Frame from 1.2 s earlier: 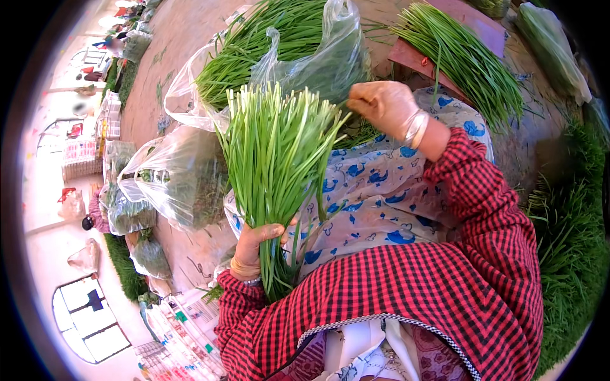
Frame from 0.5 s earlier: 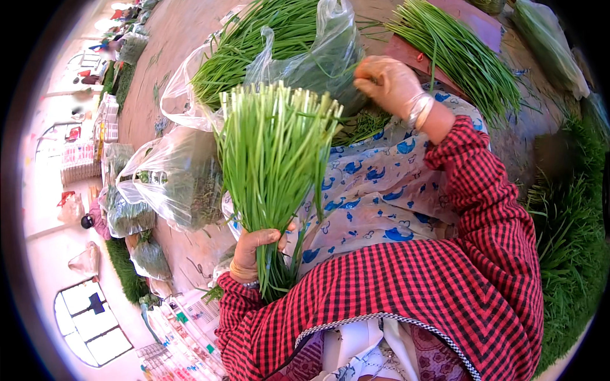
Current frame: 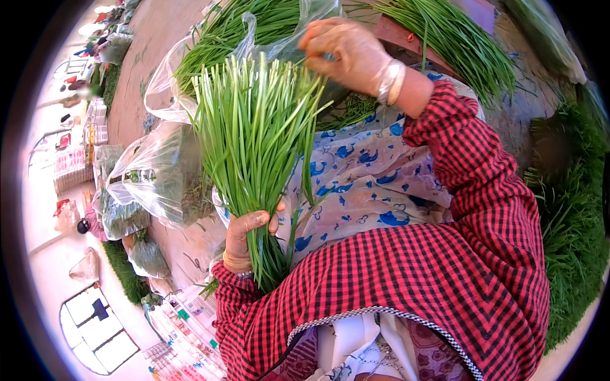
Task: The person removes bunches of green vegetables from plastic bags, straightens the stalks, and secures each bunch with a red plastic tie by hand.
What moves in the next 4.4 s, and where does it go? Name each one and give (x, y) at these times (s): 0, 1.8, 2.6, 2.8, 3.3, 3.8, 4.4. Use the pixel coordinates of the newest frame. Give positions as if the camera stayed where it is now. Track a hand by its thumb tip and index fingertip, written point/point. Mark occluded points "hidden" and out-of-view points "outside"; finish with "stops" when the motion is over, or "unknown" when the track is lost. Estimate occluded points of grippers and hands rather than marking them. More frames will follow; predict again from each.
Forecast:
bunch of green chives: (255, 148) (313, 160) (318, 152) (321, 154) (321, 161) (324, 163) (329, 162)
left hand: (263, 213)/(277, 203) (241, 122)/(276, 74) (249, 109)/(264, 82) (246, 114)/(265, 73) (259, 104)/(267, 78) (264, 108)/(271, 74) (277, 117)/(278, 72)
right hand: (309, 62)/(314, 56) (337, 188)/(313, 164) (302, 137)/(293, 115) (301, 150)/(293, 131) (297, 142)/(285, 100) (297, 126)/(301, 111) (286, 78)/(285, 77)

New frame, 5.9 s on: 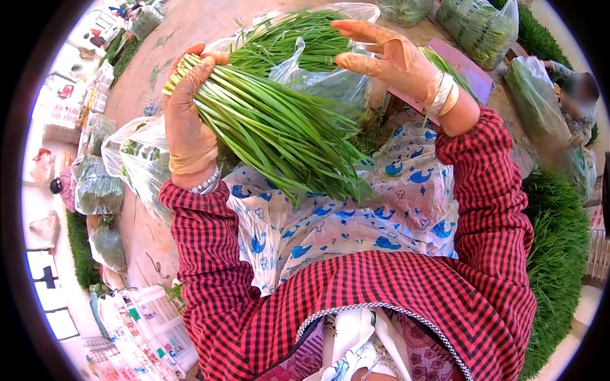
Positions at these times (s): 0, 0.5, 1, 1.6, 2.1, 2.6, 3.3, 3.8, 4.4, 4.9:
bunch of green chives: (267, 124) (401, 90) (500, 7) (460, 79) (467, 72) (469, 70) (469, 70) (469, 70) (474, 78) (482, 79)
bunch of green chives: (448, 71) (448, 71) (448, 71) (448, 71) (471, 72) hidden hidden hidden hidden hidden
red plastic tie: hidden (443, 94) (443, 94) (443, 94) (443, 94) (482, 65) (466, 55) (466, 51) (452, 78) (457, 73)
left hand: (200, 66)/(201, 52) (311, 44)/(292, 6) outside (414, 101)/(405, 97) (433, 89)/(434, 88) (415, 125)/(410, 114) (404, 112)/(405, 110) (411, 107)/(412, 110) (425, 108)/(425, 108) (428, 102)/(425, 103)
right hand: (333, 71)/(328, 25) (287, 164)/(317, 41) (467, 30)/outside (424, 86)/(445, 66) (421, 81)/(436, 68) (463, 77)/(467, 87) (450, 82)/(452, 79) (446, 80)/(443, 75) (441, 76)/(439, 79) (435, 91)/(432, 84)

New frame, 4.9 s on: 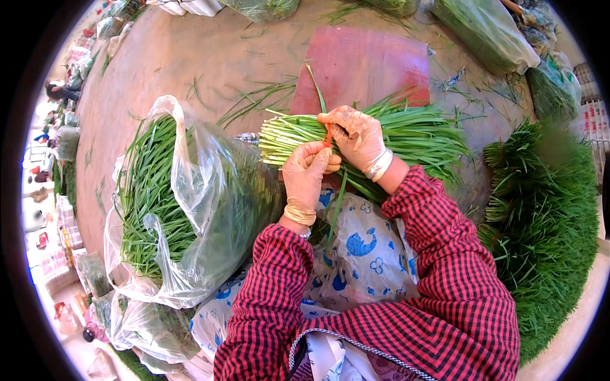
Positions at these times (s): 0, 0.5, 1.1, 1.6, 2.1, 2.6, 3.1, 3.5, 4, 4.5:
bunch of green chives: (367, 141) (372, 135) (360, 143) (358, 135) (392, 127) (409, 147) (398, 160) (389, 163) (383, 160) (347, 170)
red plastic tie: (329, 135) (329, 133) (322, 129) (332, 141) (348, 142) (357, 156) (359, 177) (354, 177) (359, 169) (342, 174)
left hand: (327, 150)/(326, 147) (327, 146)/(326, 144) (328, 134)/(326, 137) (299, 114)/(298, 107) (311, 151)/(306, 134) (323, 124)/(325, 123) (325, 165)/(328, 151) (311, 160)/(313, 156) (202, 126)/(190, 115) (361, 181)/(346, 127)
right hand: (331, 124)/(322, 118) (329, 124)/(319, 117) (323, 124)/(322, 120) (343, 104)/(340, 109) (363, 156)/(356, 156) (365, 186)/(360, 183) (371, 211)/(367, 208) (369, 209)/(366, 206) (373, 200)/(370, 200) (369, 181)/(363, 183)

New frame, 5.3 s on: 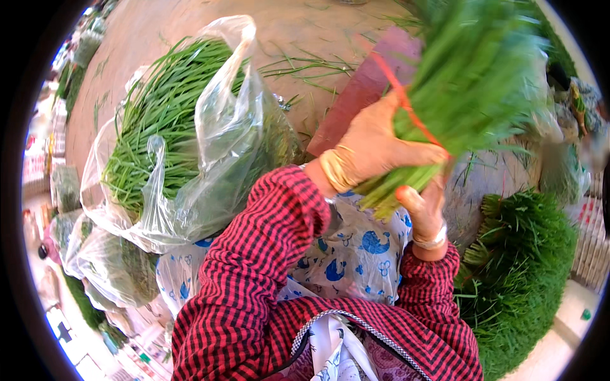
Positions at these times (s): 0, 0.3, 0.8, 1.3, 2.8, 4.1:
bunch of green chives: (453, 100) (504, 189) (465, 120) (430, 127) (567, 232) (451, 341)
red plastic tie: (412, 112) (416, 123) (420, 136) (389, 146) hidden hidden
left hand: (443, 162)/(430, 97) (424, 192)/(443, 118) (396, 163)/(383, 120) (372, 173)/(362, 109) (481, 243)/(497, 222) (262, 71)/(281, 72)
right hand: (398, 193)/(406, 149) (409, 181)/(411, 158) (373, 188)/(373, 177) (404, 155)/(387, 163) (512, 283)/(558, 290) (435, 360)/(433, 359)

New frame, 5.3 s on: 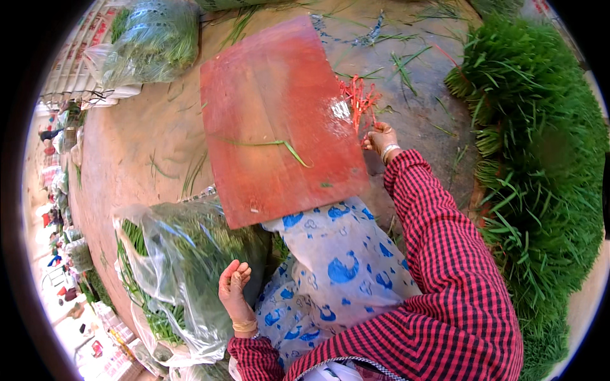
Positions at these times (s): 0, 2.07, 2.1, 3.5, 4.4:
loose chive leaf: (281, 144) (240, 162) (241, 161) hidden hidden
left hand: (235, 273)/(236, 264) (267, 166)/(274, 164) (259, 161)/(265, 160) (175, 330)/(175, 319) (179, 330)/(180, 321)
right hand: (366, 134)/(371, 126) (393, 214)/(386, 202) (395, 214)/(388, 202) (175, 324)/(150, 299) (179, 310)/(165, 295)

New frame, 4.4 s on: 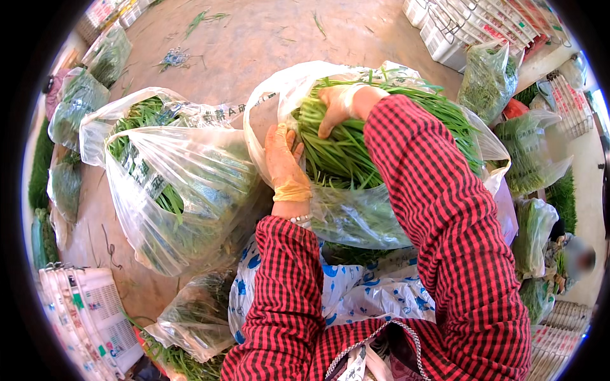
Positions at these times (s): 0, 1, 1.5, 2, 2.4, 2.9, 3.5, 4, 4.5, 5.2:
bunch of green chives: (341, 148) (340, 146) (366, 124) (348, 156) (357, 154) (341, 145) (377, 117) (440, 134) (568, 208) (500, 291)
left hand: (275, 127)/(276, 124) (278, 121)/(302, 103) (285, 120)/(307, 106) (282, 134)/(308, 114) (292, 131)/(314, 113) (310, 113)/(326, 94) (392, 120)/(356, 88) (321, 105)/(324, 99) (363, 124)/(351, 99) (510, 260)/(515, 246)
right hand: (325, 135)/(325, 105) (342, 190)/(331, 115) (359, 128)/(368, 89) (353, 142)/(344, 111) (377, 101)/(371, 97) (345, 185)/(336, 92) (359, 153)/(373, 89) (450, 128)/(461, 81) unknown

